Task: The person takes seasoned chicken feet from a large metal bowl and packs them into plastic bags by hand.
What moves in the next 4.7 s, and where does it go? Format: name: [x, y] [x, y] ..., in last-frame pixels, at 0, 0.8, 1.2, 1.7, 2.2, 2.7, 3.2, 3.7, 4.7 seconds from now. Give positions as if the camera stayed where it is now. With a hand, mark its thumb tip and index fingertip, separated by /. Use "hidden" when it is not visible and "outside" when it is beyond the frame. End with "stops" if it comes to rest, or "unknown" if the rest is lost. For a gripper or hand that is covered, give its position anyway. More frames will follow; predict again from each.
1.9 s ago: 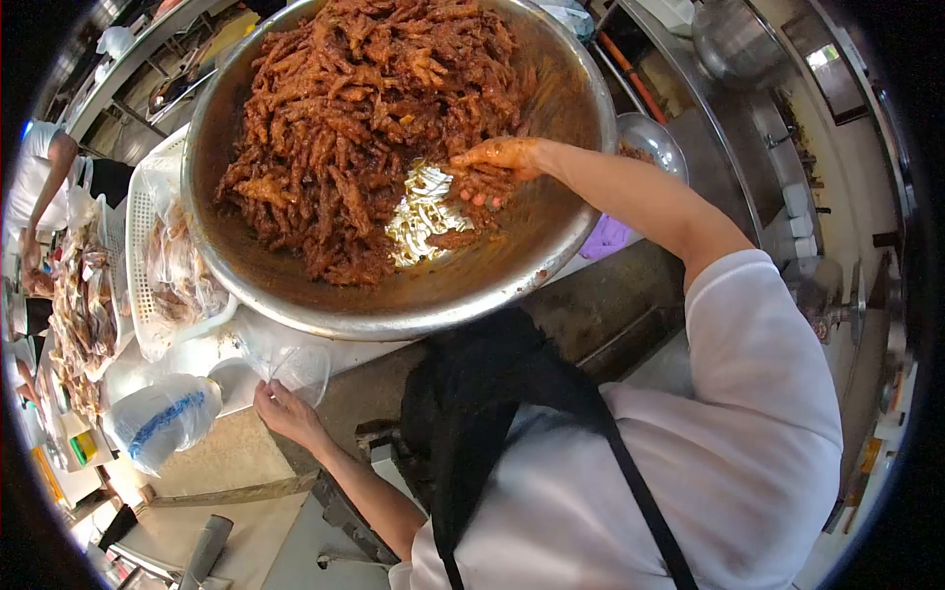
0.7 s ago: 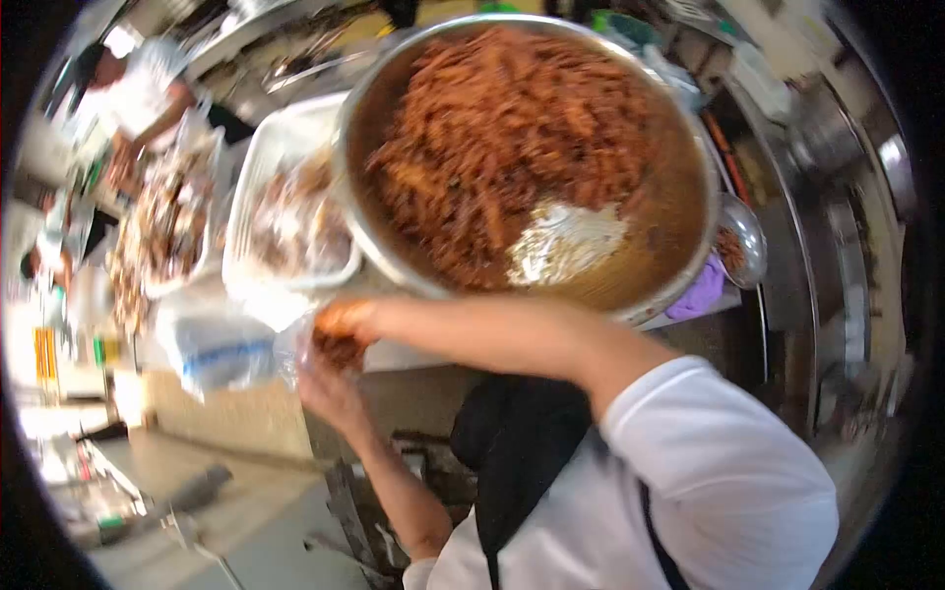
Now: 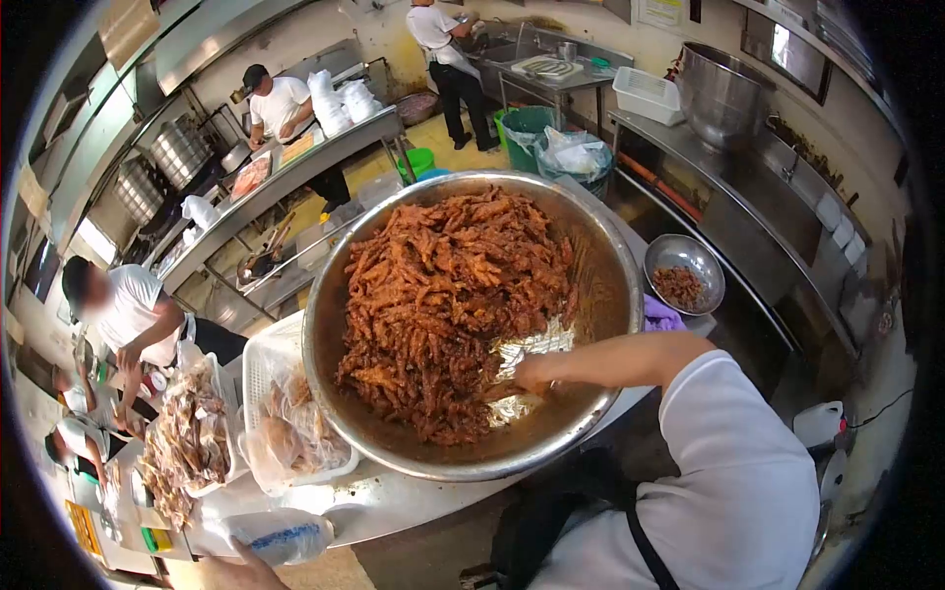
clear plastic bag: hidden [262, 558] [413, 516] [412, 501] [392, 545] [372, 540] [378, 510] [350, 514] [275, 422]
handful of seasoned chicken feet: hidden hidden hidden hidden [508, 348] [497, 392] [504, 427] [354, 511] hidden
left hand: [234, 537]/[190, 543] [190, 561]/[177, 555] [357, 493]/[350, 494] [433, 504]/[392, 509] [370, 559]/[372, 556] [358, 549]/[352, 545] [357, 531]/[356, 525] [325, 529]/[320, 519] unknown
right hand: [536, 394]/[531, 386] [521, 417]/[516, 417] [547, 329]/[548, 329] [495, 366]/[491, 366] [509, 352]/[514, 348] [487, 397]/[476, 386] [488, 435]/[501, 428] [334, 502]/[341, 513] unknown

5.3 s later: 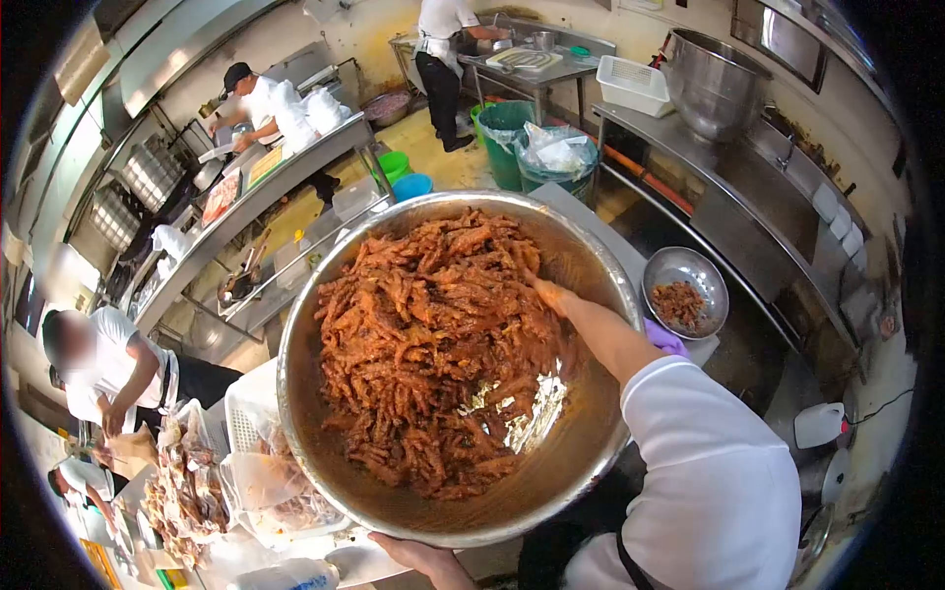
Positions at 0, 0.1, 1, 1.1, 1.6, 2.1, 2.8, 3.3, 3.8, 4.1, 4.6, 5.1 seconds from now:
large metal bowl: [459, 367] [461, 368] [459, 373] [462, 378] [473, 395] [467, 394] [468, 389] [467, 385] [470, 396] [471, 403] [467, 391] [467, 391]
heap of seasoned chicken feet: [436, 348] [440, 351] [444, 356] [444, 362] [446, 371] [445, 367] [438, 379] [428, 372] [438, 379] [440, 392] stops
left hand: [369, 534]/[376, 506] [369, 535]/[375, 508] [371, 543]/[385, 515] [361, 541]/[375, 514] [351, 530]/[363, 512] [350, 531]/[359, 511] [360, 542]/[375, 521] [323, 511]/[339, 493] [367, 555]/[381, 524] [354, 544]/[367, 518] [241, 589]/outside unknown
right hand: [520, 275]/[528, 283] [507, 302]/[517, 309] [462, 429]/[474, 432] [450, 423]/[460, 429] [486, 283]/[499, 276] [517, 335]/[520, 336] [492, 424]/[502, 426] [428, 313]/[406, 330] [545, 363]/[538, 351] [542, 439]/[546, 424] [556, 389]/[554, 375] [573, 424]/[569, 406]

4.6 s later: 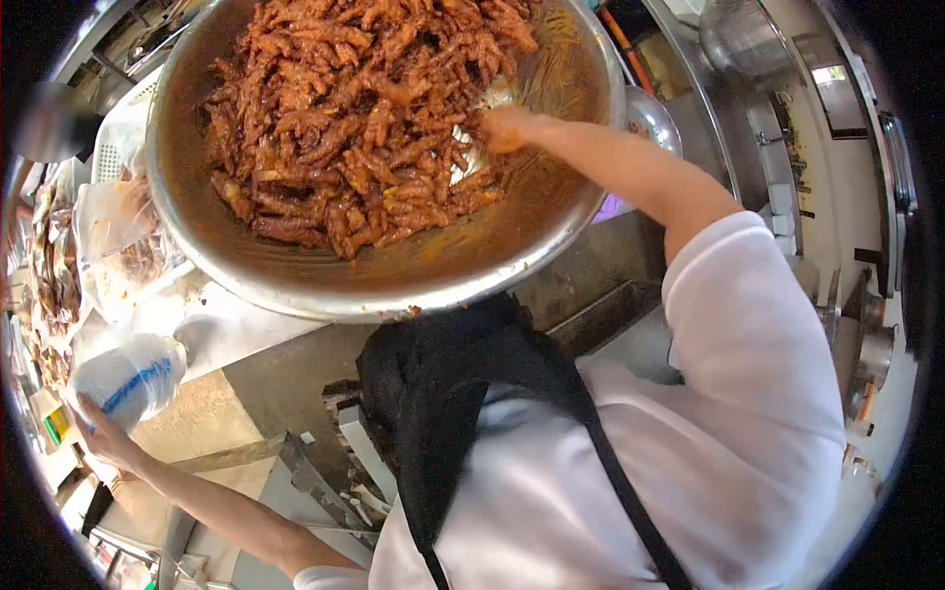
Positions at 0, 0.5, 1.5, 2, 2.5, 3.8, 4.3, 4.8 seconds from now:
clear plastic bag: hidden [121, 514] [246, 321] [194, 360] [73, 243] [122, 207] stops
clear plastic bag: hidden hidden hidden hidden hidden [98, 498] [244, 313] [250, 313]
handful of seasoned chicken feet: hidden [501, 164] [344, 270] [200, 367] [99, 201] hidden hidden hidden
handful of seasoned chicken feet: hidden hidden hidden hidden hidden hidden [460, 204] [481, 210]
right hand: [494, 141]/[495, 129] [506, 183]/[504, 165] [328, 270]/[335, 256] [163, 350]/[182, 360] [441, 133]/[453, 129] [477, 155]/[477, 151] [463, 199]/[438, 199] [483, 219]/[472, 212]

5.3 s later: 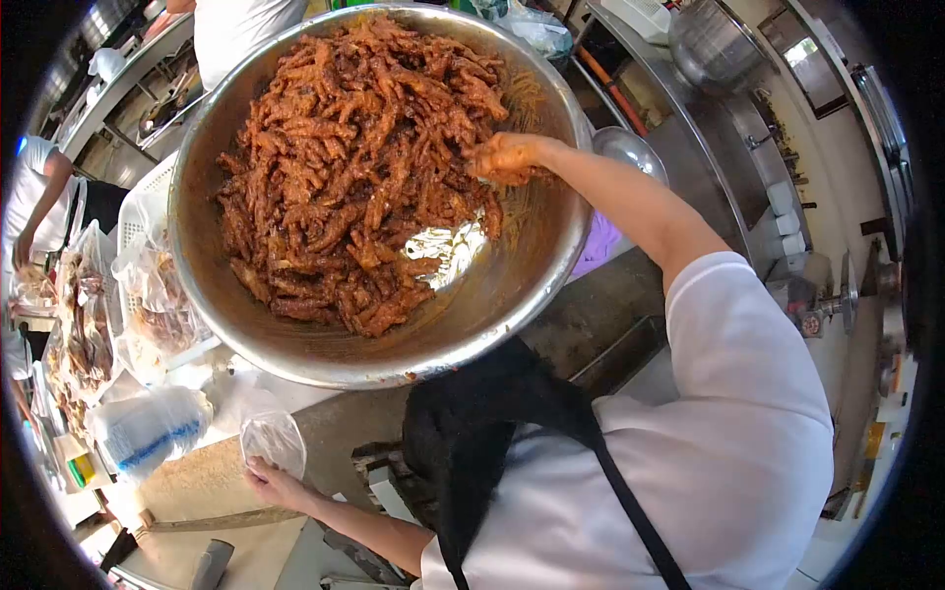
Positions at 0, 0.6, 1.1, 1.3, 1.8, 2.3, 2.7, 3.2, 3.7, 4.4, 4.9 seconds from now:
clear plastic bag: [273, 445] [264, 416] [277, 397] [264, 389] [227, 396] [147, 261] stops
clear plastic bag: hidden hidden hidden hidden hidden hidden [103, 497] [298, 411] [289, 406] [274, 408] [272, 397]
handful of seasoned chicken feet: [499, 170] [489, 245] [428, 321] [314, 369] [237, 453] hidden hidden hidden hidden hidden hidden
left hand: [247, 459]/[263, 462] [242, 442]/[235, 444] [245, 435]/[240, 428] [231, 440]/[226, 433] [166, 429]/[163, 418] [104, 442]/[94, 454] unknown
right hand: [479, 174]/[478, 176] [487, 261]/[487, 247] [408, 335]/[407, 318] [281, 379]/[309, 370] [193, 405]/[198, 399] [436, 236]/[431, 233] [466, 257]/[450, 263] [448, 272]/[450, 262] [449, 309]/[440, 297] [620, 137]/[623, 137] [468, 218]/[464, 216]

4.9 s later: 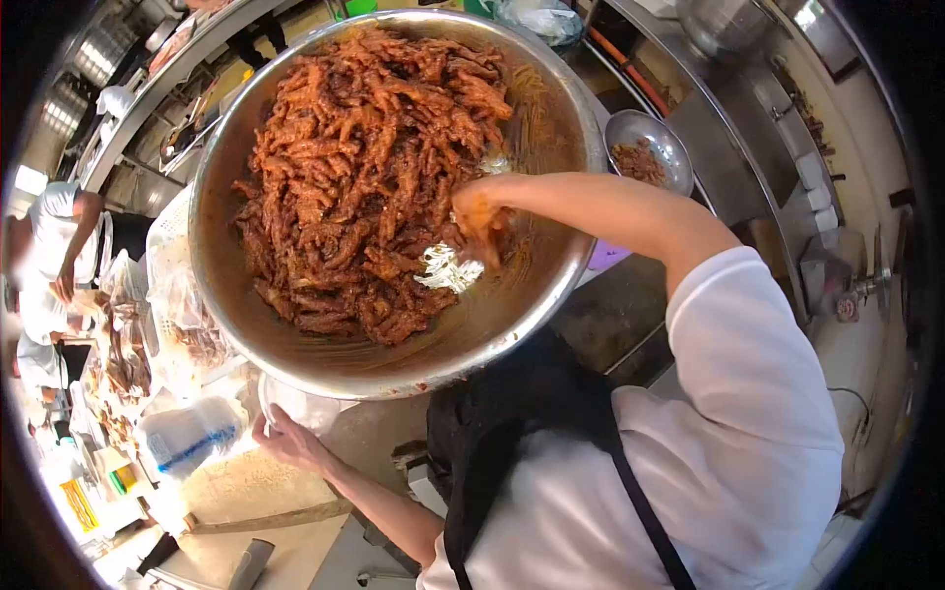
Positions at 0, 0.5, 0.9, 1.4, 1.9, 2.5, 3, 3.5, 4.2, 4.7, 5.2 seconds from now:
clear plastic bag: [303, 406] [313, 440] [316, 465] [326, 448] [306, 413] [266, 396] [166, 265] stops
clear plastic bag: hidden hidden hidden hidden hidden hidden hidden [138, 493] [313, 398] [304, 390] [307, 423]
handful of seasoned chicken feet: [481, 239] [496, 232] [467, 273] [454, 278] [348, 376] [254, 463] hidden hidden hidden hidden hidden
handful of seasoned chicken feet: hidden hidden hidden hidden hidden hidden hidden hidden [478, 213] [495, 204] [511, 250]
left hand: [269, 412]/[268, 422] [309, 454]/[307, 458] [309, 478]/[318, 478] [295, 471]/[305, 475] [264, 466]/[268, 459] [174, 438]/[173, 426] [145, 444]/[146, 451] [114, 509]/[111, 512] [256, 393]/[262, 395] [323, 423]/[300, 427] [293, 467]/[293, 466]
right hand: [480, 222]/[477, 219] [495, 224]/[499, 220] [483, 274]/[464, 267] [454, 275]/[437, 264] [316, 387]/[333, 381] [208, 404]/[212, 401] [490, 203]/[497, 186] [476, 272]/[477, 261] [488, 225]/[472, 204] [460, 230]/[437, 208] [481, 308]/[475, 277]

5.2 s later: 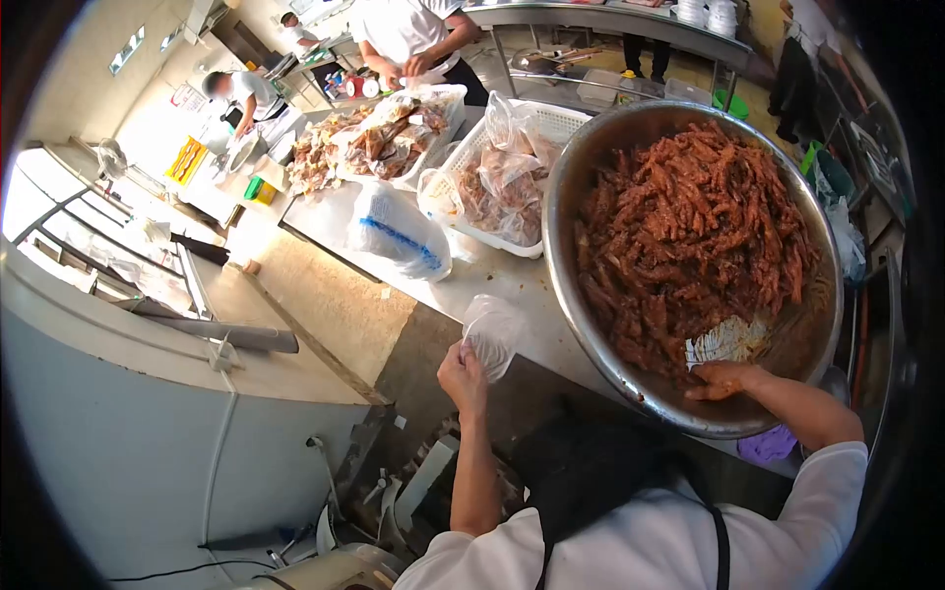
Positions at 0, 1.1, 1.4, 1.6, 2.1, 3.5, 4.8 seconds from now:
clear plastic bag: [492, 333] [479, 306] [473, 288] [435, 159] [503, 146] stops
clear plastic bag: hidden hidden hidden hidden [346, 203] [508, 336] [482, 301]
handful of seasoned chicken feet: [709, 386] [493, 314] [473, 328] [464, 199] [526, 175] [526, 175] hidden
handful of seasoned chicken feet: hidden hidden hidden hidden hidden [706, 360] [471, 311]
left hand: [468, 346]/[465, 344] [457, 313]/[453, 297] [442, 243]/[441, 236] [395, 165]/[382, 154] [310, 193]/[302, 194] [490, 340]/[482, 341] [448, 306]/[449, 294]
right hand: [692, 396]/[699, 376] [476, 286]/[479, 306] [533, 266]/[523, 274] [664, 263]/[660, 265] [719, 333]/[718, 322] [701, 373]/[708, 344] [466, 288]/[465, 303]

